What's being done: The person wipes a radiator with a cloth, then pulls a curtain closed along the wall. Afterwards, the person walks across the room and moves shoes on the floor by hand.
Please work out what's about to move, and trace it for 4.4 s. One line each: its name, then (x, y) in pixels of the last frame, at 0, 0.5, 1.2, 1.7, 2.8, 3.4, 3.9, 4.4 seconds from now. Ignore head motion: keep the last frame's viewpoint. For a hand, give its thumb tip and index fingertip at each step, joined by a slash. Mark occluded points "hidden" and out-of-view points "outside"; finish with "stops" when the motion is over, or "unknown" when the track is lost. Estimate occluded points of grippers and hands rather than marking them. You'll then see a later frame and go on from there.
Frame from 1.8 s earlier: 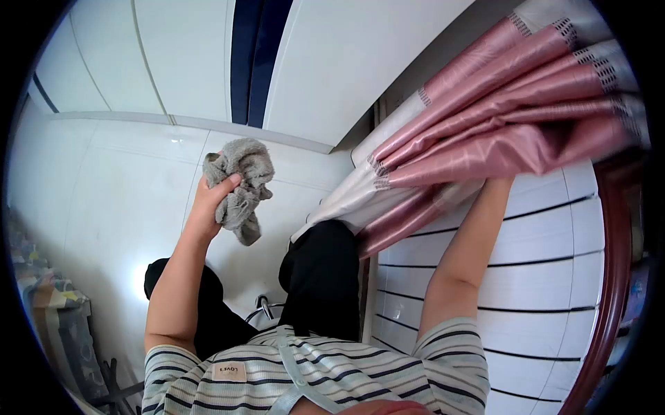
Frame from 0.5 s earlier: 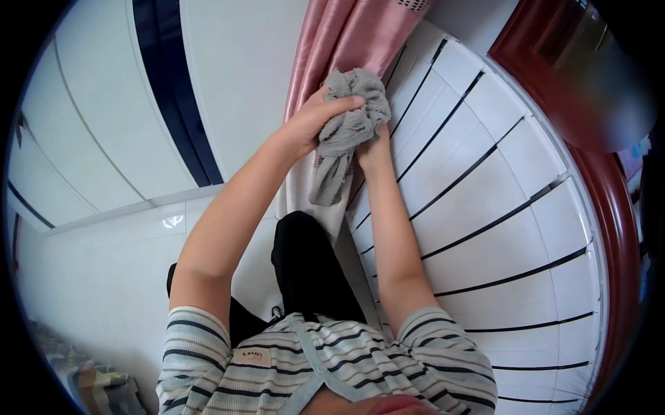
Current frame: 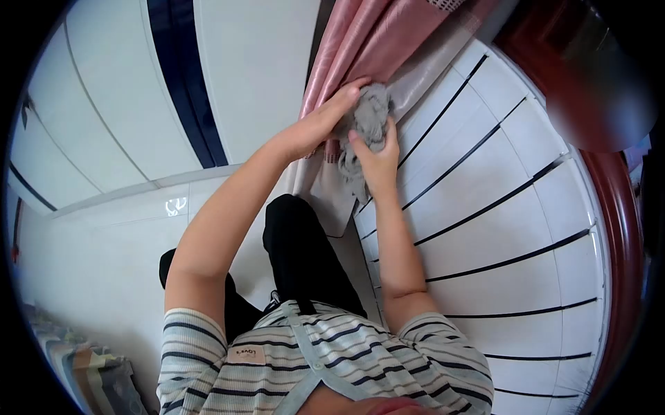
gray cleaning cloth: (367, 127) (586, 270) (563, 252) (568, 263) hidden hidden hidden (571, 401)
pink and beige curtain: (364, 52) (373, 75) (286, 67) (310, 105) (343, 94) (335, 93) (343, 92) (357, 82)
left hand: (357, 91)/(368, 82) (373, 148)/(390, 131) (285, 110)/(294, 88) (312, 123)/(315, 91) (340, 103)/(335, 75) (333, 95)/(330, 71) (336, 101)/(333, 72) (336, 128)/(370, 130)
right hand: (351, 136)/(378, 110) (599, 259)/(636, 259) (595, 192)/(609, 178) (601, 195)/(621, 190) unknown

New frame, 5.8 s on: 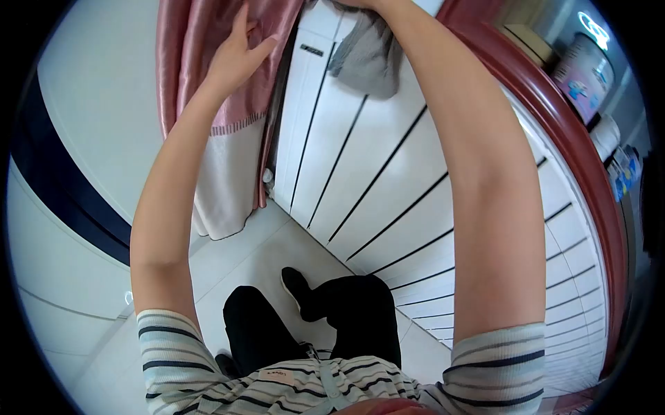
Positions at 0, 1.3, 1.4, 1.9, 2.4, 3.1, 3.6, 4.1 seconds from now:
gray cleaning cloth: hidden (535, 336) (569, 336) (547, 346) (515, 354) (490, 362) (481, 357) (487, 355)

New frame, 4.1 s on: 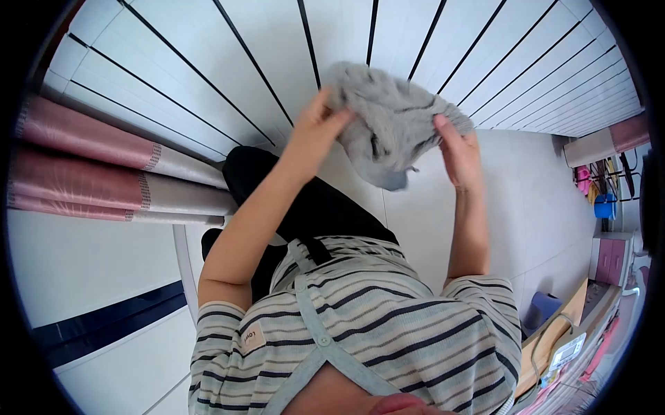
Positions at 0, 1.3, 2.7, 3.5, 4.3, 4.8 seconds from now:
gray cleaning cloth: (390, 119) (473, 33) (327, 10) (220, 60) (163, 84) (166, 91)
pink and beige curtain: (93, 166) (93, 166) (94, 184) (118, 210) (126, 151) (164, 178)
left hand: (358, 118)/(358, 102) (228, 11)/outside (138, 120)/(115, 104) (114, 210)/(99, 198) (135, 168)/(137, 142) (154, 148)/(168, 126)
right hand: (440, 118)/(428, 110) (462, 34)/(488, 19) (331, 23)/outside (248, 63)/(198, 58) (174, 82)/(158, 87) (171, 79)/(152, 81)

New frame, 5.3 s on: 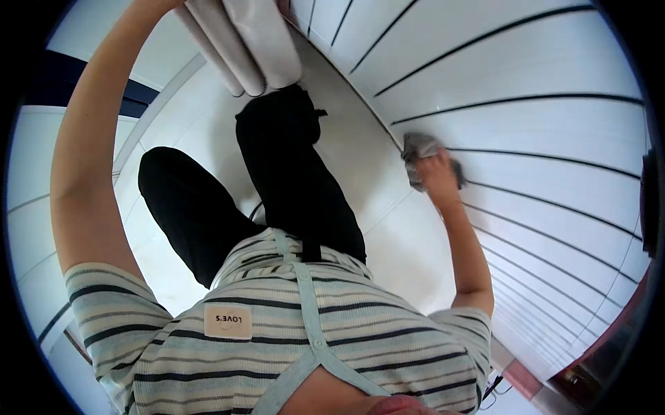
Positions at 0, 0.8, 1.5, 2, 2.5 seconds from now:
gray cleaning cloth: (494, 26) outside hidden outside hidden
pink and beige curtain: (264, 6) outside outside outside outside

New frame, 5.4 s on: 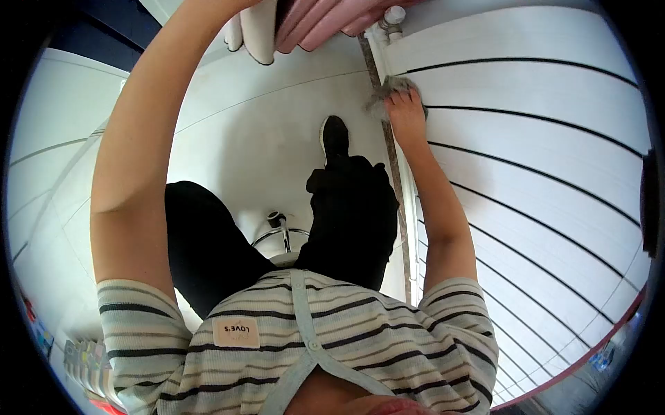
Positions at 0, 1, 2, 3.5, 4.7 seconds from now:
gray cleaning cloth: hidden (427, 210) (143, 254) (169, 215) (237, 155)
pink and beige curtain: hidden (429, 115) (477, 250) stops

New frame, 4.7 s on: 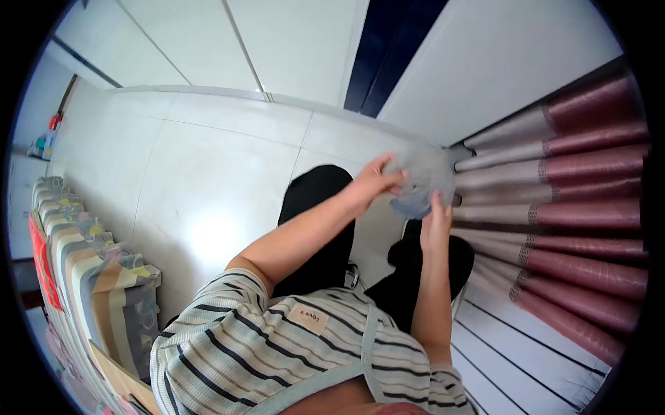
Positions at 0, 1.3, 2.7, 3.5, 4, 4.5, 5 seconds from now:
gray cleaning cloth: (421, 179) (400, 167) (371, 267) hidden hidden hidden hidden
left hand: (408, 172)/(408, 163) (411, 152)/(409, 139) (380, 259)/(374, 258) (184, 214)/(197, 197) (112, 19)/(142, 30) unknown
right hand: (429, 193)/(436, 179) (329, 279)/(331, 277) (382, 264)/(368, 262) unknown

